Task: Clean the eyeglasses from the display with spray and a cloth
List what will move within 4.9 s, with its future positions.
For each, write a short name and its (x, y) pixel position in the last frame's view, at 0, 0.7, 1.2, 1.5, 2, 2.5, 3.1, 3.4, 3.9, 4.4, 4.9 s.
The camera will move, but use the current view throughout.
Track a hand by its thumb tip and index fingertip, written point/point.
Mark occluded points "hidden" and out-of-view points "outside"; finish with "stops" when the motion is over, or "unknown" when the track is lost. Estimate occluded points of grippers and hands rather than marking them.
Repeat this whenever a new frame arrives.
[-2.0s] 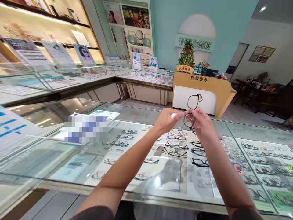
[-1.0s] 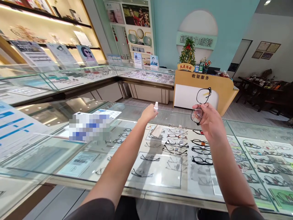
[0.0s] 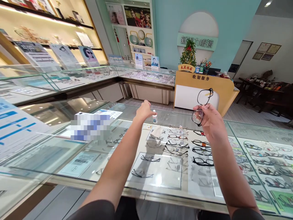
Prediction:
black eyeglasses with yellow tag: (201, 106) (202, 106) (202, 106) (200, 107) (195, 109) (192, 109) stops
beige cleaning cloth: (157, 132) (157, 134) (157, 132) (159, 120) (172, 113) (182, 118) (187, 120) stops
left hand: (156, 114)/(150, 106) (164, 137)/(159, 132) (164, 130)/(160, 129) (160, 116)/(156, 118) (170, 104)/(169, 108) (187, 114)/(183, 119) (196, 117)/(189, 124) (197, 121)/(193, 123) (196, 117)/(196, 115) (193, 113)/(189, 122) (197, 121)/(192, 121)
right hand: (201, 104)/(205, 110) (202, 104)/(206, 110) (202, 104)/(206, 110) (200, 105)/(203, 111) (195, 107)/(198, 112) (193, 108)/(194, 112) (194, 109)/(195, 113) (195, 108)/(195, 113) (193, 107)/(195, 113) (191, 109)/(193, 114) (194, 108)/(195, 114)

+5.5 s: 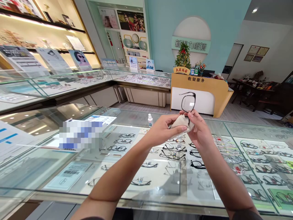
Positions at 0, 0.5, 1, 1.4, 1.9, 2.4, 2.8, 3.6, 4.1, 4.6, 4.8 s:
black eyeglasses with yellow tag: (186, 113) (188, 113) (187, 116) (182, 120) (181, 123) stops
beige cleaning cloth: (182, 123) (183, 124) (172, 113) (173, 114) (173, 115) (174, 116) (174, 114) (174, 117) stops
left hand: (191, 126)/(182, 129) (191, 120)/(182, 128) (171, 103)/(171, 116) (177, 109)/(177, 113) (179, 112)/(176, 114) (182, 114)/(178, 115) (180, 118)/(178, 114) (184, 117)/(177, 118) (184, 120)/(178, 117) (180, 118)/(177, 118) (184, 122)/(177, 119)
right hand: (188, 112)/(190, 117) (189, 113)/(190, 117) (187, 115)/(191, 119) (181, 120)/(186, 123) (177, 123)/(185, 127) (178, 123)/(184, 127) (180, 120)/(184, 125) (180, 123)/(184, 127) (182, 121)/(185, 127) (180, 123)/(185, 125) (180, 124)/(183, 126)

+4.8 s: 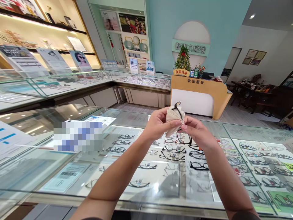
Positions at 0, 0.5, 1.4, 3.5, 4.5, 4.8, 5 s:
black eyeglasses with yellow tag: (181, 125) (181, 123) (191, 124) (186, 106) stops
beige cleaning cloth: (174, 118) (167, 114) (166, 121) hidden (155, 113) (155, 114) (156, 115)
left hand: (184, 123)/(177, 120) (167, 103)/(170, 113) (186, 128)/(182, 107) unknown
right hand: (180, 125)/(183, 127) (183, 122)/(186, 125) (190, 121)/(191, 127) (200, 115)/(205, 103) (198, 116)/(205, 105) (199, 114)/(204, 102) (199, 115)/(202, 102)

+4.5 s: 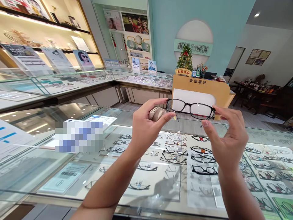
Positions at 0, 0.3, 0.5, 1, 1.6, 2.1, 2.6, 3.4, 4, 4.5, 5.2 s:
black eyeglasses with yellow tag: (188, 108) (188, 107) (189, 108) (188, 107) (185, 107) (187, 109) (185, 107) (185, 106) (183, 104) (182, 104) (184, 105)
beige cleaning cloth: (157, 114) (156, 116) (157, 117) (159, 115) (161, 114) (161, 119) (160, 116) (160, 115) (161, 113) (159, 113) (158, 115)
left hand: (176, 113)/(168, 102) (176, 113)/(166, 99) (177, 115)/(167, 100) (176, 112)/(166, 97) (178, 111)/(165, 95) (182, 117)/(164, 100) (179, 112)/(163, 98) (178, 111)/(163, 97) (176, 108)/(164, 97) (175, 108)/(162, 97) (177, 112)/(160, 96)
right hand: (202, 119)/(210, 107) (203, 117)/(209, 104) (203, 117)/(206, 103) (202, 117)/(208, 104) (198, 119)/(207, 106) (194, 121)/(203, 103) (195, 122)/(206, 101) (193, 123)/(205, 100) (193, 123)/(205, 100) (193, 123)/(203, 100) (191, 123)/(206, 99)

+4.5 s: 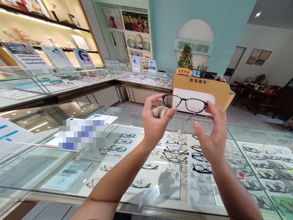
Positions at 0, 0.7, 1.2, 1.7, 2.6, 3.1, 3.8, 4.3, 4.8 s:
black eyeglasses with yellow tag: (184, 103) (185, 105) (183, 105) (187, 107) (191, 110) (187, 109) (183, 119) (185, 136) (199, 133)
beige cleaning cloth: (160, 112) (160, 114) (159, 113) (163, 115) (165, 117) (162, 116) (166, 121) (168, 133) (166, 120)
left hand: (176, 107)/(164, 97) (178, 111)/(162, 95) (178, 110)/(160, 94) (181, 112)/(165, 96) (185, 116)/(168, 101) (182, 113)/(165, 100) (177, 112)/(178, 99) (187, 123)/(193, 124) (172, 124)/(169, 126)
right hand: (195, 122)/(205, 100) (193, 122)/(207, 98) (192, 124)/(207, 99) (207, 113)/(207, 102) (211, 109)/(206, 108) (207, 109)/(204, 111) (195, 123)/(192, 122) (187, 134)/(181, 132) (204, 121)/(201, 120)

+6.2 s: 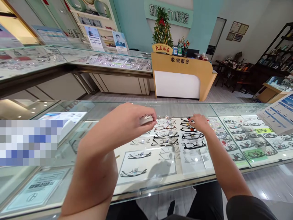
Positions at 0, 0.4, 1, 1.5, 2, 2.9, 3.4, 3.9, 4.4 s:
beige cleaning cloth: (146, 120) (146, 121) (150, 108) (155, 110) (156, 101) (154, 100) (149, 98) (141, 92) (142, 92)
black eyeglasses with red tag: (186, 119) (188, 119) (175, 93) (163, 87) (173, 91) (174, 93) (176, 93) (182, 96) (182, 99)
left hand: (152, 122)/(151, 126) (154, 122)/(151, 126) (159, 109)/(156, 112) (171, 98)/(165, 106) (171, 99)/(166, 103) (176, 100)/(165, 105) (170, 98)/(161, 102) (150, 88)/(150, 92) (150, 87)/(151, 90)
right hand: (189, 121)/(189, 122) (189, 120)/(188, 122) (181, 105)/(177, 99) (174, 104)/(164, 95) (174, 96)/(174, 99) (175, 98)/(176, 102) (177, 96)/(180, 103) (180, 98)/(185, 102) (180, 99)/(183, 103)

